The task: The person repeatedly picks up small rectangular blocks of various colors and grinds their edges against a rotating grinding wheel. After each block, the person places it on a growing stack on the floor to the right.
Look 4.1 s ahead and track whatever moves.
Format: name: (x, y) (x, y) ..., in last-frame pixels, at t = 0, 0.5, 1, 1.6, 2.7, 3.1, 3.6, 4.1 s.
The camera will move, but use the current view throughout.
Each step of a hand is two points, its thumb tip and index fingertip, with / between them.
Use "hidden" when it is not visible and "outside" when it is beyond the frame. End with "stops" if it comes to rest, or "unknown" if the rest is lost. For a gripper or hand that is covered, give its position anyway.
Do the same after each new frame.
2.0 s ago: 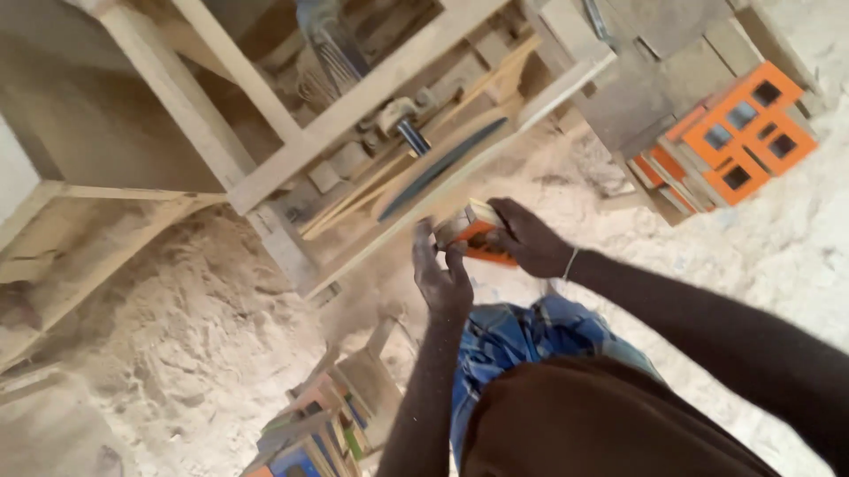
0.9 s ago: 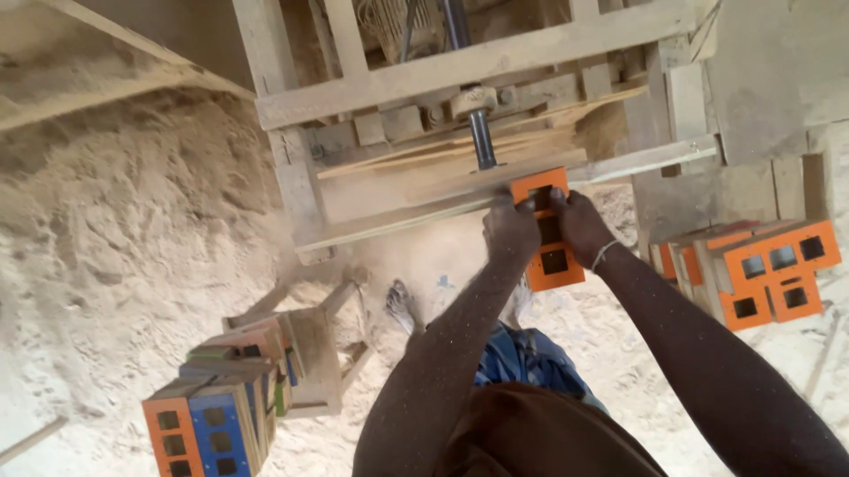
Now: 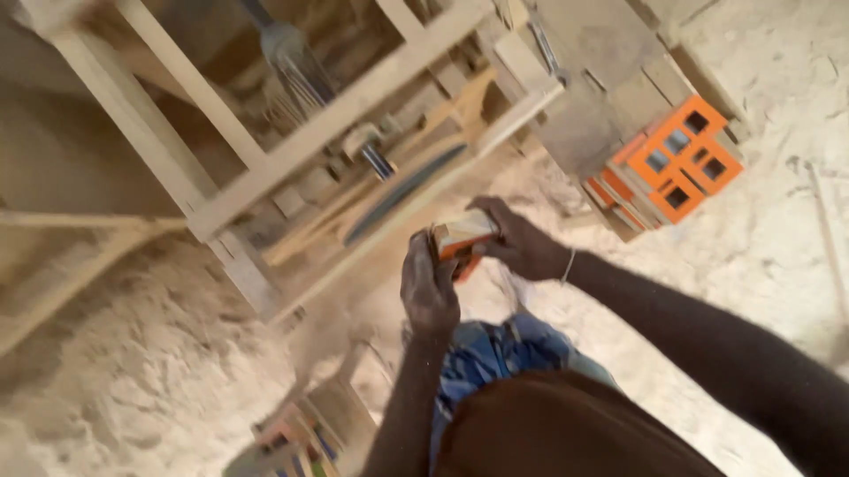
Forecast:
orange block with three square holes: (462, 242) (393, 249) (430, 198) (484, 137) (364, 250) (418, 188) (428, 213) (384, 240)
left hand: (435, 271)/(410, 250) (362, 281)/(367, 275) (404, 234)/(403, 229) (452, 175)/(454, 176) (344, 264)/(350, 264) (395, 204)/(394, 211) (401, 236)/(384, 225) (357, 266)/(358, 262)
right hand: (480, 251)/(475, 208) (425, 218)/(420, 231) (467, 172)/(461, 185) (519, 116)/(505, 129) (404, 211)/(398, 219) (468, 160)/(457, 172) (486, 173)/(465, 180) (421, 204)/(416, 205)

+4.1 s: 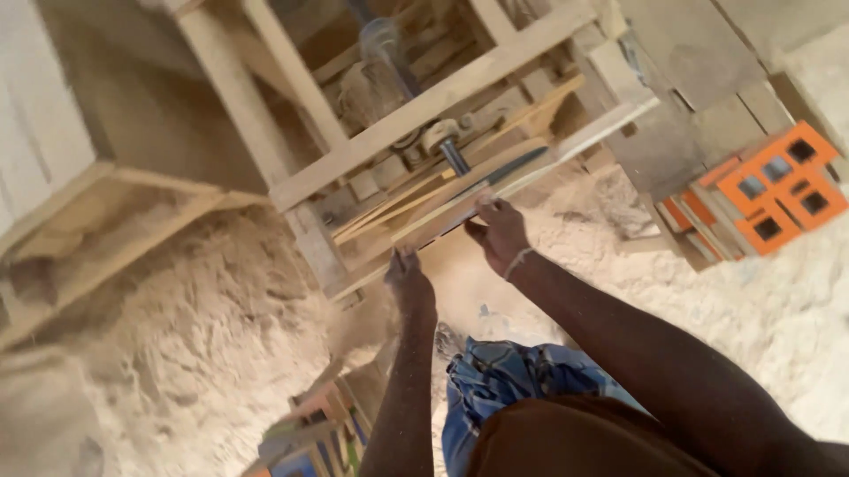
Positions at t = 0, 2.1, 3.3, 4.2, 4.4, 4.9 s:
orange block with three square holes: (444, 225) hidden (787, 183) stops
blue block with three square holes: (300, 466) (342, 428) (469, 199) (426, 230) (420, 221) (466, 194)
left hand: (408, 249)/(408, 245) (376, 403)/(351, 412) (446, 180)/(446, 186) (394, 260)/(400, 256) (390, 245)/(397, 245) (434, 217)/(439, 219)

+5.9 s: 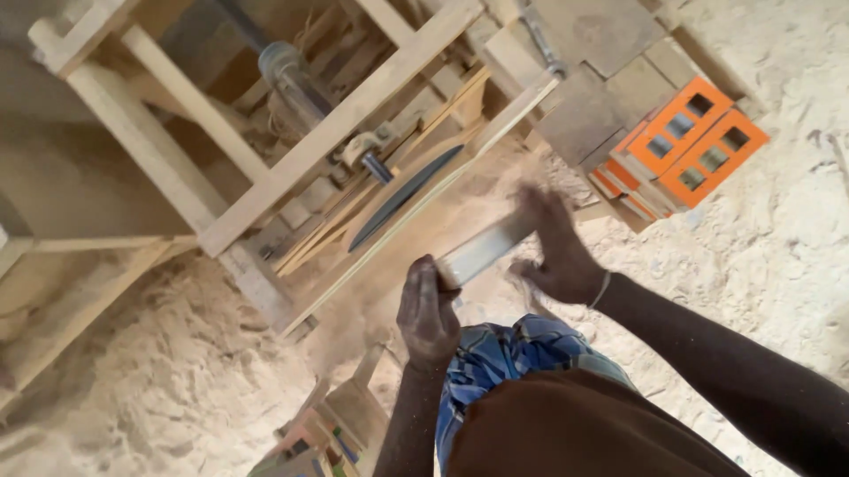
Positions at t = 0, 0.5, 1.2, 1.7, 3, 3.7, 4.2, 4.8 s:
blue block with three square holes: (486, 248) (389, 270) (447, 222) (396, 280) (478, 144) (388, 256) (412, 211) (436, 198)
left hand: (439, 283)/(424, 261) (353, 261)/(360, 260) (403, 207)/(404, 213) (366, 306)/(343, 297) (441, 169)/(443, 170) (356, 292)/(355, 285) (363, 237)/(365, 236) (387, 233)/(374, 224)
right hand: (509, 253)/(520, 195) (375, 236)/(386, 250) (425, 187)/(431, 206) (410, 254)/(412, 238) (505, 106)/(492, 119) (416, 229)/(414, 229) (425, 188)/(419, 196) (464, 160)/(449, 169)

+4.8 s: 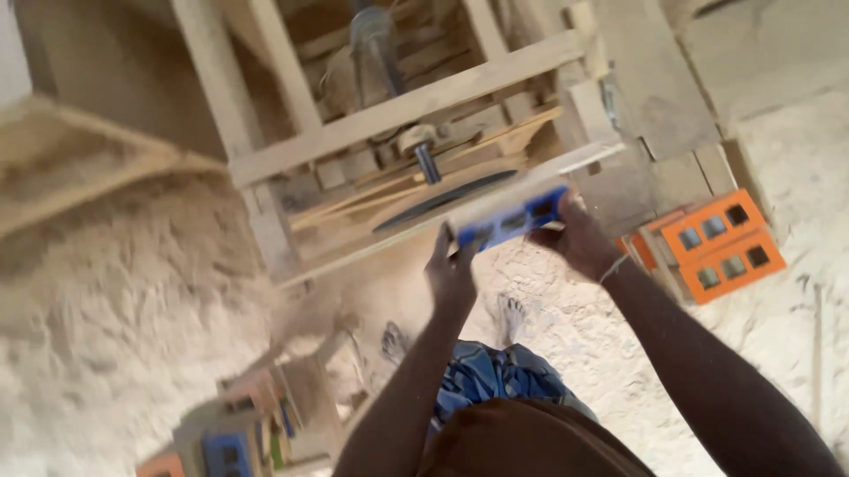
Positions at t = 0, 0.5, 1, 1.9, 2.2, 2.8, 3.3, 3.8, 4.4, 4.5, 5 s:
blue block with three square holes: (509, 216) (452, 226) (557, 179) hidden hidden (764, 202) stops
orange block with three square holes: (159, 468) (159, 468) (159, 468) (159, 468) outside (435, 251) (436, 206) (495, 188) (454, 236) (438, 237) (483, 193)
left hand: (471, 236)/(457, 222) (408, 252)/(414, 251) (511, 203)/(503, 206) (287, 422)/(236, 452) (257, 445)/(188, 458) (419, 241)/(420, 233) (426, 207)/(425, 211) (478, 181)/(472, 181) (404, 270)/(404, 268) (390, 265)/(395, 262) (440, 226)/(440, 227)
right hand: (565, 193)/(543, 195) (488, 213)/(484, 204) (596, 165)/(583, 162) (547, 253)/(557, 228) (605, 315)/(598, 292) (448, 225)/(442, 230) (446, 193)/(447, 210) (499, 165)/(493, 185) (474, 229)/(470, 228) (465, 226)/(455, 233) (510, 190)/(497, 200)

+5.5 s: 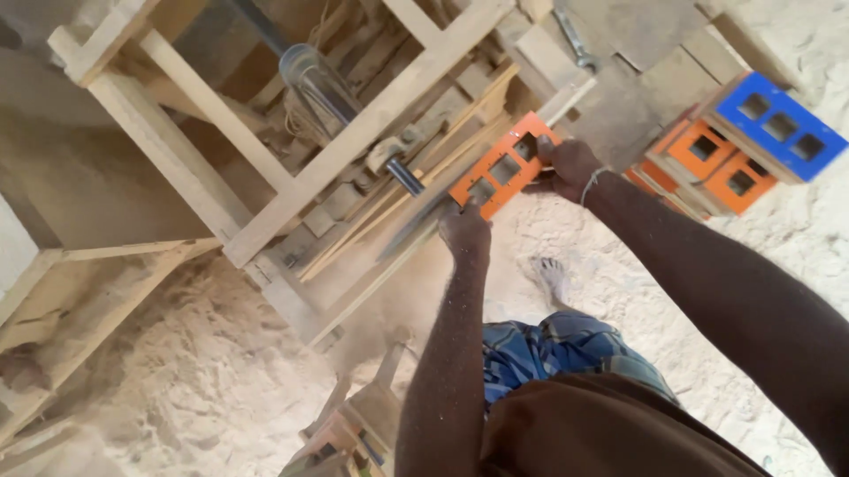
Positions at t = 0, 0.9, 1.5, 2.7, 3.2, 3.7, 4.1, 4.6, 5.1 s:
orange block with three square holes: (504, 168) (431, 292) (429, 245) (403, 284) (464, 211) (441, 240) (495, 173) (486, 257) (406, 310)
left hand: (473, 198)/(469, 196) (403, 286)/(400, 275) (404, 234)/(404, 233) (375, 316)/(379, 309) (434, 243)/(435, 239) (414, 271)/(416, 263) (464, 203)/(460, 197) (454, 297)/(424, 280) (378, 336)/(359, 325)
right hand: (539, 133)/(528, 144) (420, 260)/(424, 267) (424, 214)/(433, 229) (432, 248)/(426, 260) (495, 175)/(487, 191) (474, 203)/(466, 216) (525, 137)/(518, 151) (534, 232)/(526, 197) (439, 263)/(433, 262)

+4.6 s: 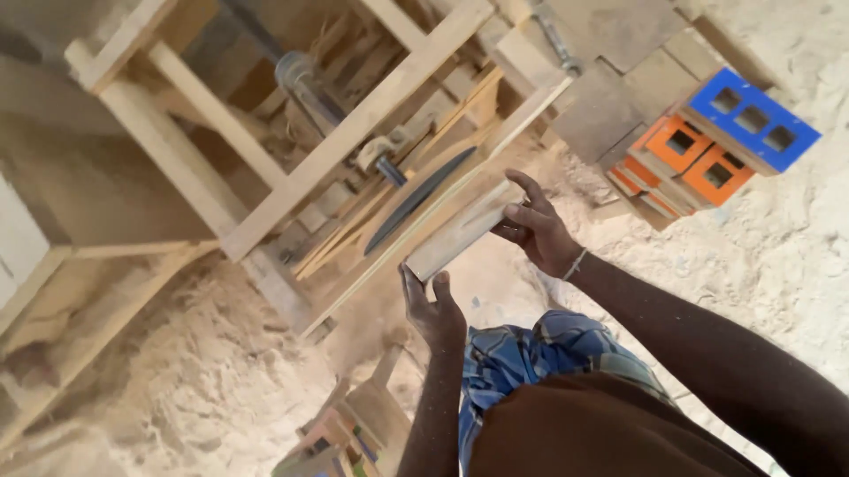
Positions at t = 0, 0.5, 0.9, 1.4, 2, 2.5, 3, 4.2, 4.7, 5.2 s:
orange block with three square holes: (464, 231) (389, 287) (382, 242) (434, 174) (380, 262) (404, 210) (544, 191) hidden hidden (617, 170)
blue block with three square holes: outside outside outside outside outside outside hidden (364, 420) (410, 333) (428, 260)
left hand: (435, 270)/(407, 255) (365, 310)/(348, 300) (355, 269)/(361, 269) (402, 199)/(401, 203) (357, 298)/(357, 288) (381, 252)/(379, 254) (507, 239)/(515, 238) (344, 458)/outside (394, 393)/(362, 404) (361, 274)/(363, 264)
right hand: (511, 207)/(505, 175) (424, 241)/(420, 242) (414, 207)/(416, 221) (459, 135)/(456, 154) (418, 238)/(419, 222) (436, 187)/(438, 181) (554, 214)/(583, 156) unknown

